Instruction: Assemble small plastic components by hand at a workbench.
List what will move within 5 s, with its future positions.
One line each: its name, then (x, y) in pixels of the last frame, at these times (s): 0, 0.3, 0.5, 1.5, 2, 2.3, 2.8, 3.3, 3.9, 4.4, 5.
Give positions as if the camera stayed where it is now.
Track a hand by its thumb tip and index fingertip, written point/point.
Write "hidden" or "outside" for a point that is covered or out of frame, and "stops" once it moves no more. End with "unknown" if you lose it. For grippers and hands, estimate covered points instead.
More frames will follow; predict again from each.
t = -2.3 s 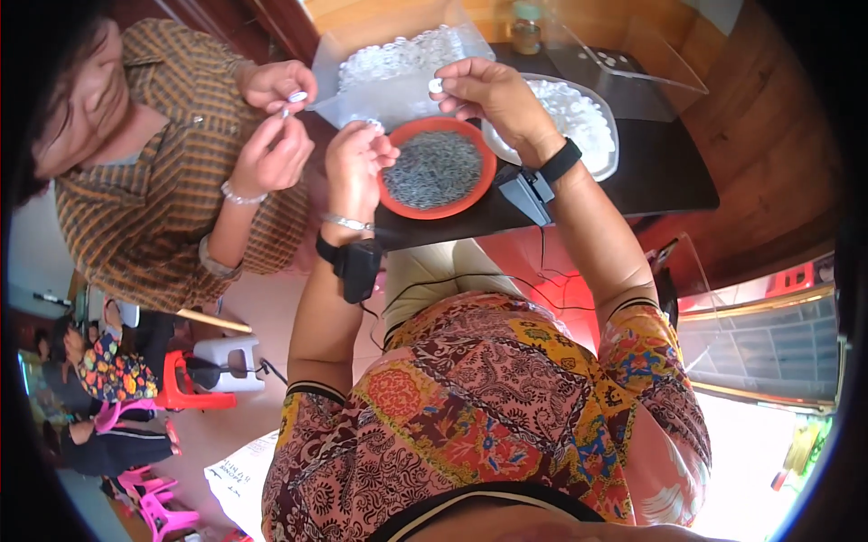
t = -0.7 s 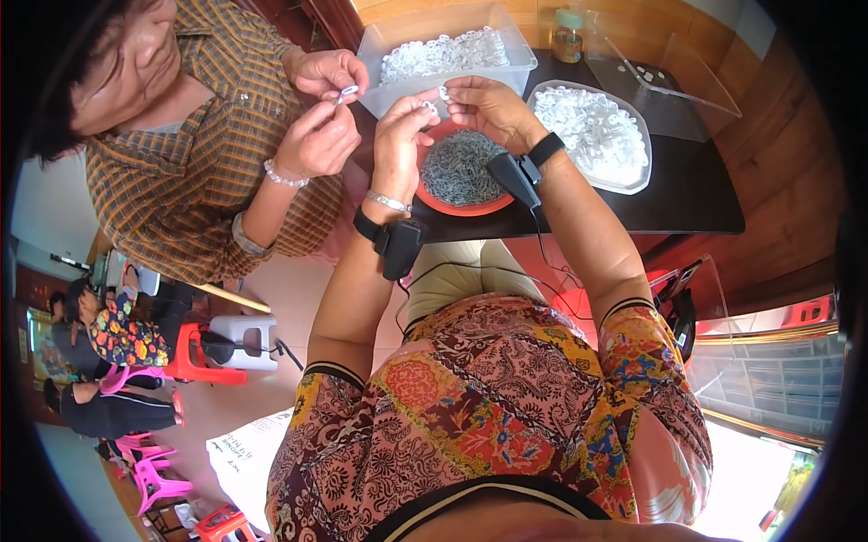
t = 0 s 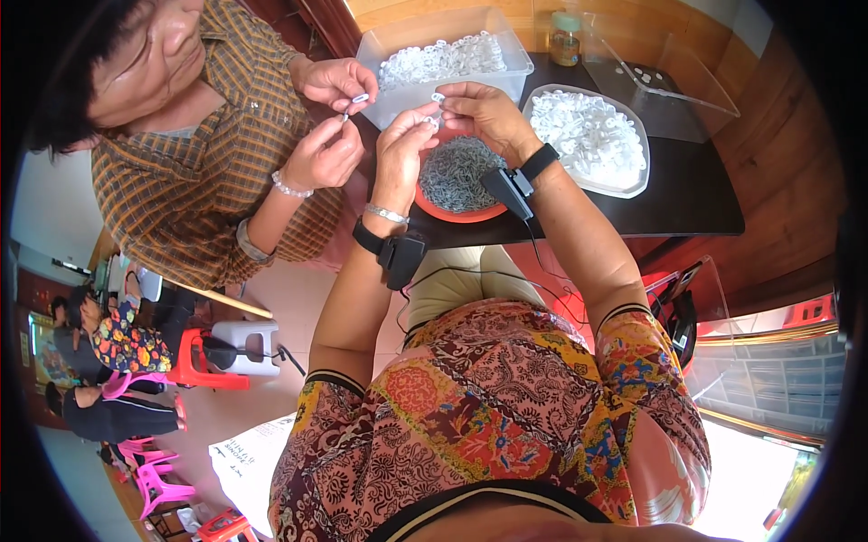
white plastic cap: (438, 98) (441, 97) (444, 101) (436, 109) (436, 112) (436, 117) (433, 121) (435, 123) stops
left hand: (428, 121)/(436, 125) (427, 121)/(436, 123) (430, 123)/(438, 126) (427, 125)/(429, 127) (428, 128)/(428, 129) (429, 131)/(430, 133) (427, 129)/(433, 134) (432, 131)/(437, 135) (425, 130)/(436, 135) (431, 133)/(439, 140) (435, 133)/(441, 142)
right hand: (448, 100)/(438, 92) (448, 99)/(441, 93) (450, 104)/(444, 98) (447, 114)/(439, 106) (446, 115)/(439, 109) (445, 120)/(438, 113) (441, 124)/(435, 116) (441, 128)/(436, 119) (435, 143)/(433, 121) (443, 136)/(433, 121) (446, 119)/(439, 120)

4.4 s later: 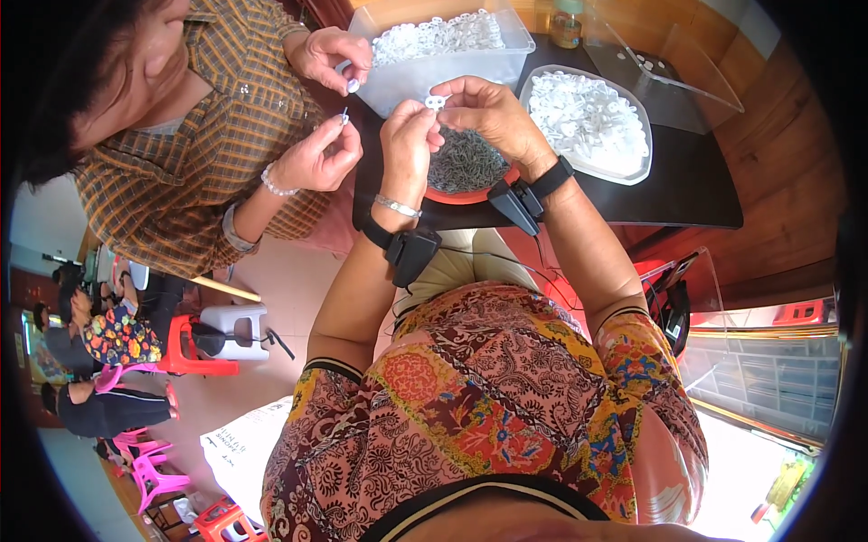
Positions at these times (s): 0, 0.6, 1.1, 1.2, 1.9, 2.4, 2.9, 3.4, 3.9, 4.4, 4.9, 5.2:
left hand: (429, 109)/(437, 116) (433, 109)/(440, 118) (433, 111)/(438, 121) (433, 112)/(438, 122) (431, 110)/(438, 122) (433, 114)/(433, 118) (437, 118)/(433, 105) (431, 117)/(427, 106) (427, 114)/(425, 106) (430, 116)/(424, 102) (430, 110)/(430, 102) (429, 112)/(431, 105)
right hand: (443, 112)/(432, 96) (446, 94)/(438, 95) (446, 97)/(438, 96) (446, 97)/(437, 95) (446, 106)/(439, 99) (445, 123)/(439, 99) (450, 121)/(439, 99) (440, 119)/(432, 101) (438, 119)/(427, 99) (439, 118)/(427, 98) (439, 113)/(430, 97) (438, 111)/(431, 101)

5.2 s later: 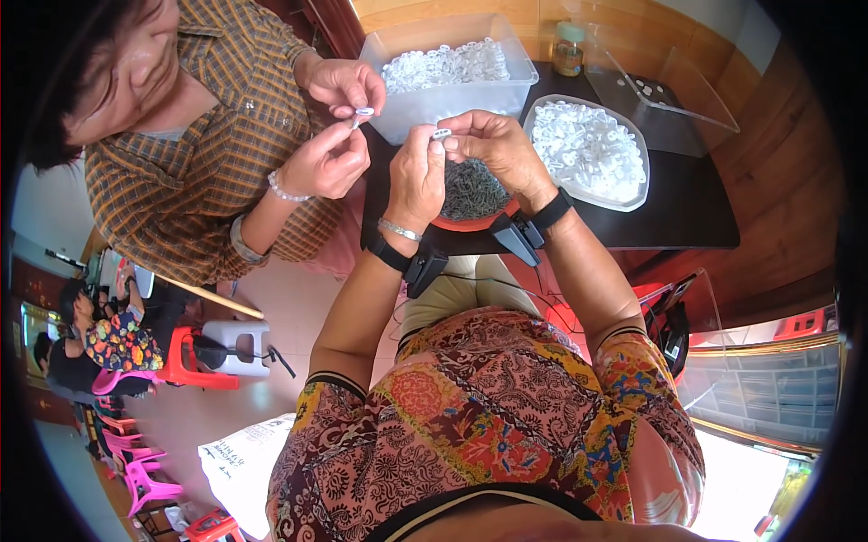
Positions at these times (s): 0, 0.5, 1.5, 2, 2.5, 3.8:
left hand: (437, 140)/(439, 133) (435, 131)/(439, 128) (419, 125)/(434, 124) (421, 127)/(435, 126) stops
right hand: (446, 140)/(439, 129) (445, 128)/(438, 121) (441, 120)/(432, 117) (441, 122)/(433, 118) unknown

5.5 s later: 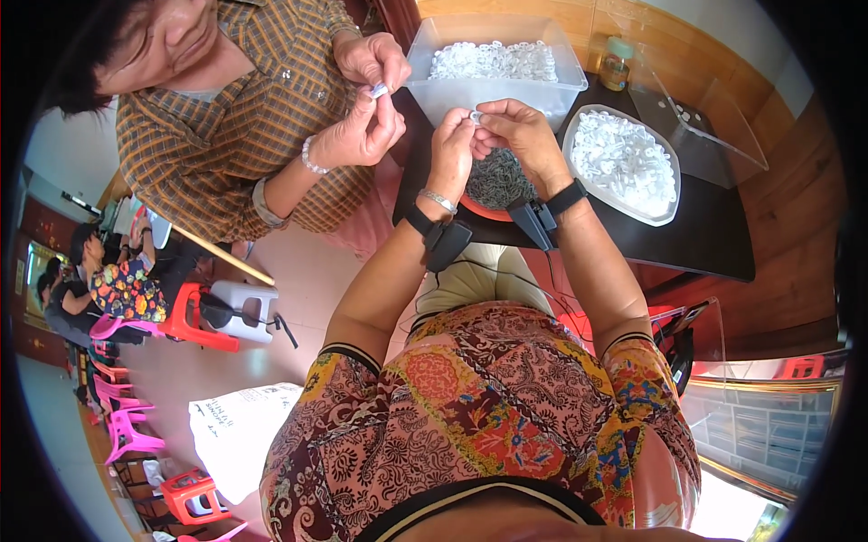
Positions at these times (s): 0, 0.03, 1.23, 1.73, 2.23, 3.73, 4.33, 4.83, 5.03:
white plastic cap: (476, 117) (476, 117) (471, 126) (477, 163) (474, 173) hidden (435, 219) (440, 197) hidden
white two-hole plastic piece: (378, 89) (378, 89) (378, 89) (378, 89) (378, 89) (378, 89) (456, 98) (481, 146) (485, 162)
left hand: (468, 119)/(481, 122) (467, 120)/(481, 122) (465, 129)/(476, 132) (469, 164)/(482, 161) (466, 176)/(478, 168) (431, 170)/(447, 166) (426, 191)/(437, 188) (444, 154)/(467, 157) (465, 152)/(482, 160)
right hand: (484, 117)/(480, 112) (484, 117)/(479, 112) (479, 125)/(473, 121) (486, 164)/(478, 156) (483, 176)/(474, 165) (450, 171)/(450, 164) (446, 109)/(460, 100) (482, 165)/(484, 135) (492, 179)/(493, 150)

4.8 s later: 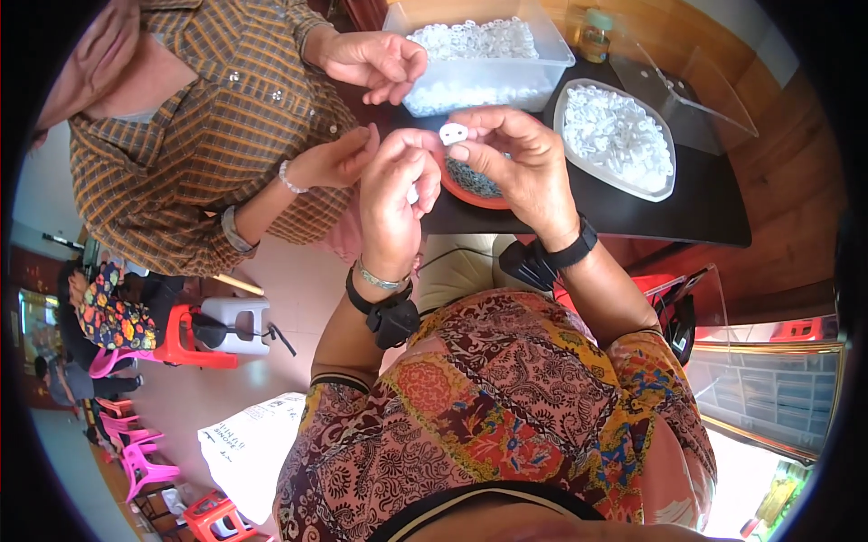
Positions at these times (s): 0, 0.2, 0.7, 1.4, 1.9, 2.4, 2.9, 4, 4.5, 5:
white two-hole plastic piece: (453, 133) (473, 146) (506, 147) (505, 152) (501, 155) (490, 146) (487, 156) (475, 173) (468, 188) (462, 192)
left hand: (412, 148)/(438, 148) (434, 144)/(454, 150) (453, 140)/(470, 149) (455, 152)/(469, 162) (452, 155)/(466, 171) (452, 162)/(456, 157) (447, 180)/(455, 164) (443, 204)/(440, 180) (435, 209)/(432, 188) (428, 217)/(425, 184)
right hand: (454, 156)/(454, 123) (467, 170)/(465, 138) (479, 173)/(478, 142) (470, 177)/(478, 153) (471, 185)/(470, 153) (468, 178)/(464, 148) (469, 199)/(462, 164) (465, 209)/(453, 182) (459, 217)/(448, 191) (455, 216)/(444, 193)

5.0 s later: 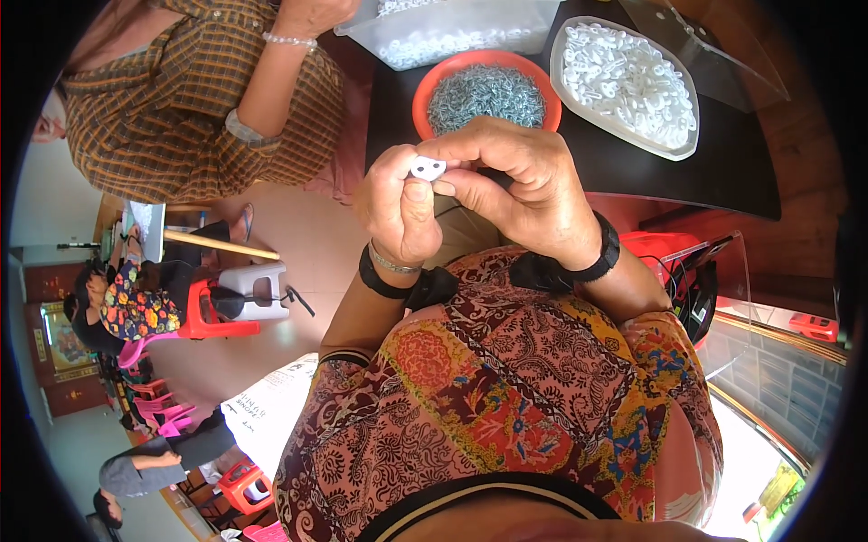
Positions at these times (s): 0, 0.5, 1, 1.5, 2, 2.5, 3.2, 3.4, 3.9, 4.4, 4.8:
white plastic cap: hidden (416, 175) (416, 164) (409, 149) (418, 152) hidden hidden hidden hidden hidden hidden
white two-hole plastic piece: (427, 168) (433, 115) (426, 129) (417, 113) (436, 123) (439, 137) hidden hidden hidden hidden hidden
left hand: (415, 183)/(412, 145) (400, 128)/(426, 134) (361, 127)/(424, 101) (344, 117)/(414, 84) (345, 118)/(425, 82) (390, 122)/(448, 96) (437, 138)/(487, 113) (457, 118)/(483, 104) (450, 176)/(426, 179) (422, 102)/(421, 95) (443, 132)/(441, 129)
right hand: (445, 180)/(428, 157) (442, 128)/(432, 109) (450, 114)/(436, 95) (470, 119)/(459, 102) (448, 153)/(444, 106) (451, 150)/(448, 123) (485, 166)/(480, 142) (531, 121)/(519, 101) (713, 10)/(716, 9) (711, 7)/(710, 7) (627, 83)/(621, 69)

